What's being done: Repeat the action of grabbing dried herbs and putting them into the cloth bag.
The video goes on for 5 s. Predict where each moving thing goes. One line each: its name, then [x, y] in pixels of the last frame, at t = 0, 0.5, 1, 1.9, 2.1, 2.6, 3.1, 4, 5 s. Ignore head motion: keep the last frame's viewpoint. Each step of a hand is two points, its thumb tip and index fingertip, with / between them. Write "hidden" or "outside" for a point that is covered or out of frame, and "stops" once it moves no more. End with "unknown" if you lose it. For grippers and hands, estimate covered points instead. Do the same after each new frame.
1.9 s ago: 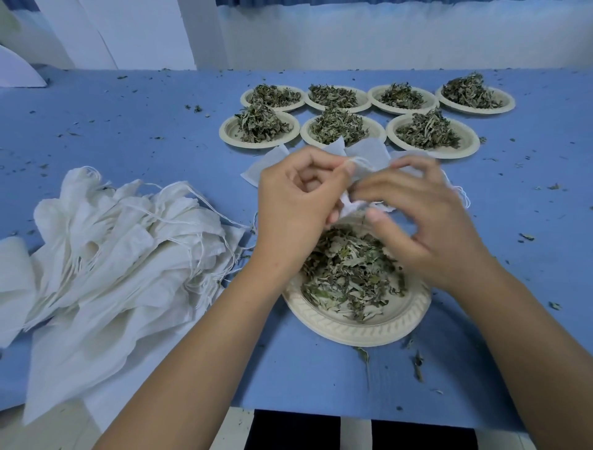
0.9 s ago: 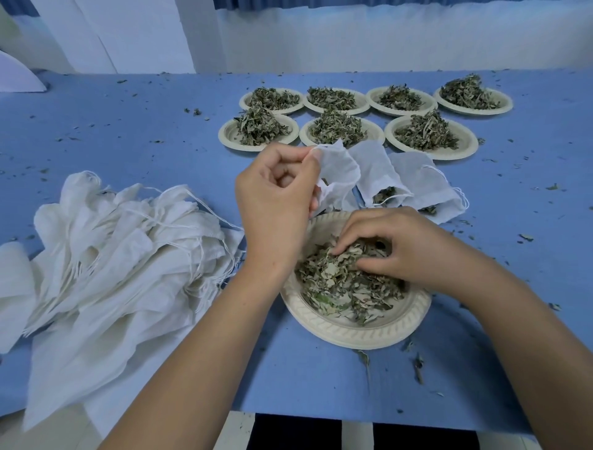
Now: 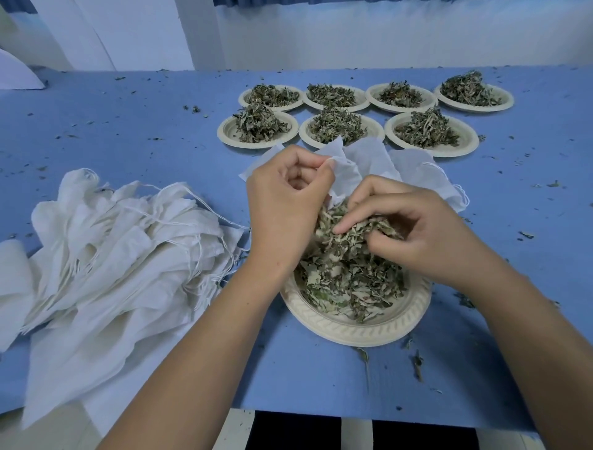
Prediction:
white cloth drawstring bag: [341, 180] [342, 183] [353, 202] [353, 201] [352, 201] [355, 199] [353, 198] [337, 175] [354, 204]
clump of dried herbs: [361, 229] [380, 207] [378, 211] [369, 205] [370, 206] [357, 201] hidden hidden hidden
clump of dried herbs: hidden hidden hidden hidden hidden hidden hidden [342, 273] [372, 199]
left hand: [329, 162]/[331, 171] [329, 164]/[331, 174] [354, 174]/[354, 182] [350, 174]/[351, 183] [355, 177]/[354, 187] [351, 175]/[351, 183] [352, 173]/[354, 180] [318, 150]/[318, 162] [354, 175]/[355, 182]
right hand: [363, 234]/[335, 232] [360, 216]/[359, 198] [367, 213]/[356, 196] [369, 205]/[366, 205] [359, 210]/[354, 201] [378, 195]/[360, 199] [365, 214]/[339, 206] [322, 295]/[306, 268] [363, 204]/[354, 183]

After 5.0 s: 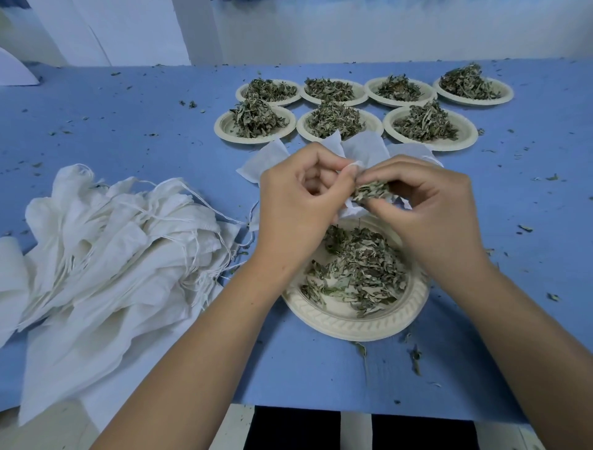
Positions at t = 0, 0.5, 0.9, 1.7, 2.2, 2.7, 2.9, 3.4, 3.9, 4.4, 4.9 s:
white cloth drawstring bag: [351, 197] [351, 195] [354, 185] [356, 185] [340, 172] [341, 173] [340, 173] [340, 173] [341, 173] [345, 191] [342, 193]
clump of dried herbs: hidden hidden hidden hidden hidden [360, 245] [360, 242] [361, 251] [356, 220] [363, 178] [360, 184]
left hand: [352, 167]/[352, 175] [352, 167]/[351, 176] [349, 163]/[348, 172] [357, 169]/[355, 177] [324, 150]/[326, 161] [324, 150]/[326, 161] [323, 151]/[325, 161] [323, 151]/[325, 161] [323, 150]/[325, 160] [344, 161]/[345, 170] [343, 159]/[340, 170]
right hand: [361, 197]/[352, 175] [352, 199]/[349, 198] [346, 216]/[338, 216] [346, 219]/[339, 216] [340, 226]/[341, 259] [335, 263]/[326, 248] [344, 251]/[331, 242] [358, 275]/[332, 251] [363, 230]/[354, 213] [370, 187]/[367, 171] [344, 213]/[370, 170]

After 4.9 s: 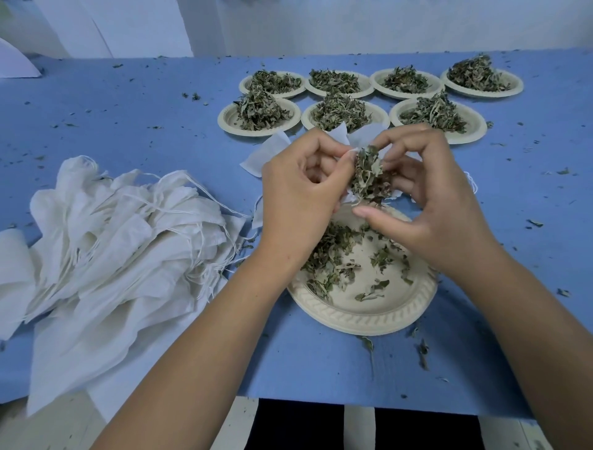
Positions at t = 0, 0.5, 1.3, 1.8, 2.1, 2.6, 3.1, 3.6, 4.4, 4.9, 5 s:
white cloth drawstring bag: [349, 186] [358, 192] [355, 186] [356, 179] [365, 184] [337, 163] [339, 164] [339, 164] [353, 186] stops
clump of dried herbs: [369, 176] [377, 196] [368, 185] hidden hidden hidden hidden hidden hidden hidden hidden
clump of dried herbs: hidden hidden hidden hidden hidden hidden [354, 253] [360, 251] [368, 177] [371, 187] [376, 185]
left hand: [351, 151]/[348, 162] [365, 164]/[362, 172] [354, 156]/[353, 165] [354, 152]/[353, 160] [365, 161]/[367, 165] [311, 133]/[315, 142] [313, 133]/[317, 143] [312, 132]/[317, 141] [353, 156]/[352, 163] [353, 160]/[354, 167] [358, 162]/[359, 169]
right hand: [352, 207]/[380, 162] [372, 192]/[360, 180] [365, 190]/[363, 173] [368, 205]/[351, 191] [358, 211]/[352, 203] [348, 228]/[340, 236] [336, 282]/[310, 233] [349, 280]/[322, 244] [377, 180]/[374, 153] [356, 197]/[362, 168] [367, 184]/[366, 175]

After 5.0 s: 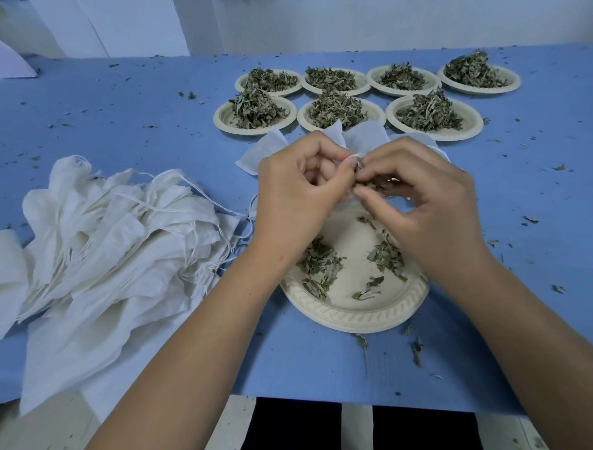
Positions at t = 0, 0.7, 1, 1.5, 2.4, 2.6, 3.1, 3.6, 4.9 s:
white cloth drawstring bag: [348, 184] [353, 185] [348, 182] [332, 161] [333, 158] [336, 161] [354, 190] [342, 178] [351, 178]
clump of dried herbs: [319, 265] [319, 265] [319, 265] [319, 265] [354, 279] [361, 256] [367, 183] [364, 179] [355, 189]
left hand: [350, 159]/[351, 166] [354, 160]/[353, 167] [346, 153]/[345, 160] [310, 133]/[312, 143] [309, 129]/[310, 139] [314, 133]/[315, 142] [352, 161]/[353, 168] [336, 147]/[338, 157] [343, 149]/[344, 157]
right hand: [359, 181]/[358, 172] [366, 179]/[356, 181] [368, 184]/[360, 176] [385, 187]/[365, 200] [336, 302]/[316, 298] [339, 270]/[326, 279] [371, 180]/[360, 164] [366, 189]/[358, 171] [365, 188]/[346, 177]

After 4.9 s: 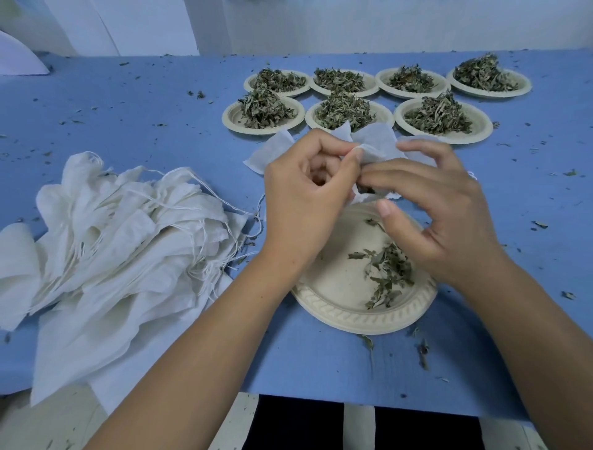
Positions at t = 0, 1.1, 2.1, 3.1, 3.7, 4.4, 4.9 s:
white cloth drawstring bag: [361, 179] [338, 155] [343, 157] [345, 157] [369, 178] [360, 175] [361, 173]
clump of dried herbs: [387, 273] [383, 277] [374, 292] [350, 291] [391, 169] [369, 180] hidden
left hand: [353, 150]/[355, 157] [303, 124]/[307, 132] [310, 128]/[314, 137] [314, 127]/[318, 134] [360, 156]/[364, 162] [351, 150]/[351, 157] [351, 150]/[354, 156]
right hand: [375, 189]/[356, 177] [347, 237]/[346, 255] [357, 245]/[367, 272] [344, 296]/[326, 302] [382, 175]/[392, 154] [365, 189]/[366, 173] [390, 175]/[372, 172]

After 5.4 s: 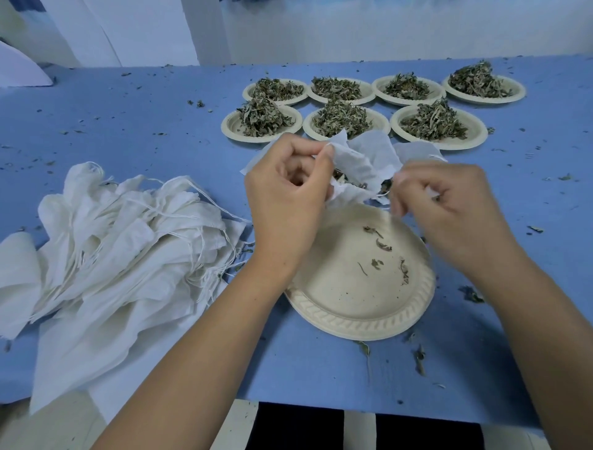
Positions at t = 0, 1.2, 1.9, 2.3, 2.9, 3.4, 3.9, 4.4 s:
white cloth drawstring bag: [348, 173] [352, 176] [354, 177] [356, 179] [356, 178] [356, 179] [362, 191] [361, 191]
pinch of dried herb crumbs: [386, 256] [382, 275] [374, 303] [367, 303] [358, 306] [367, 258] [377, 200] hidden
left hand: [323, 149]/[326, 158] [332, 148]/[333, 156] [335, 149]/[336, 157] [336, 150]/[338, 161] [335, 150]/[339, 159] [336, 150]/[337, 159] [354, 169]/[355, 175] [351, 165]/[354, 171]
right hand: [400, 175]/[401, 215] [361, 214]/[353, 245] [352, 241]/[369, 287] [370, 313]/[337, 301] [364, 319]/[330, 317] [345, 310]/[339, 319] [366, 208]/[374, 199] [388, 190]/[361, 185]

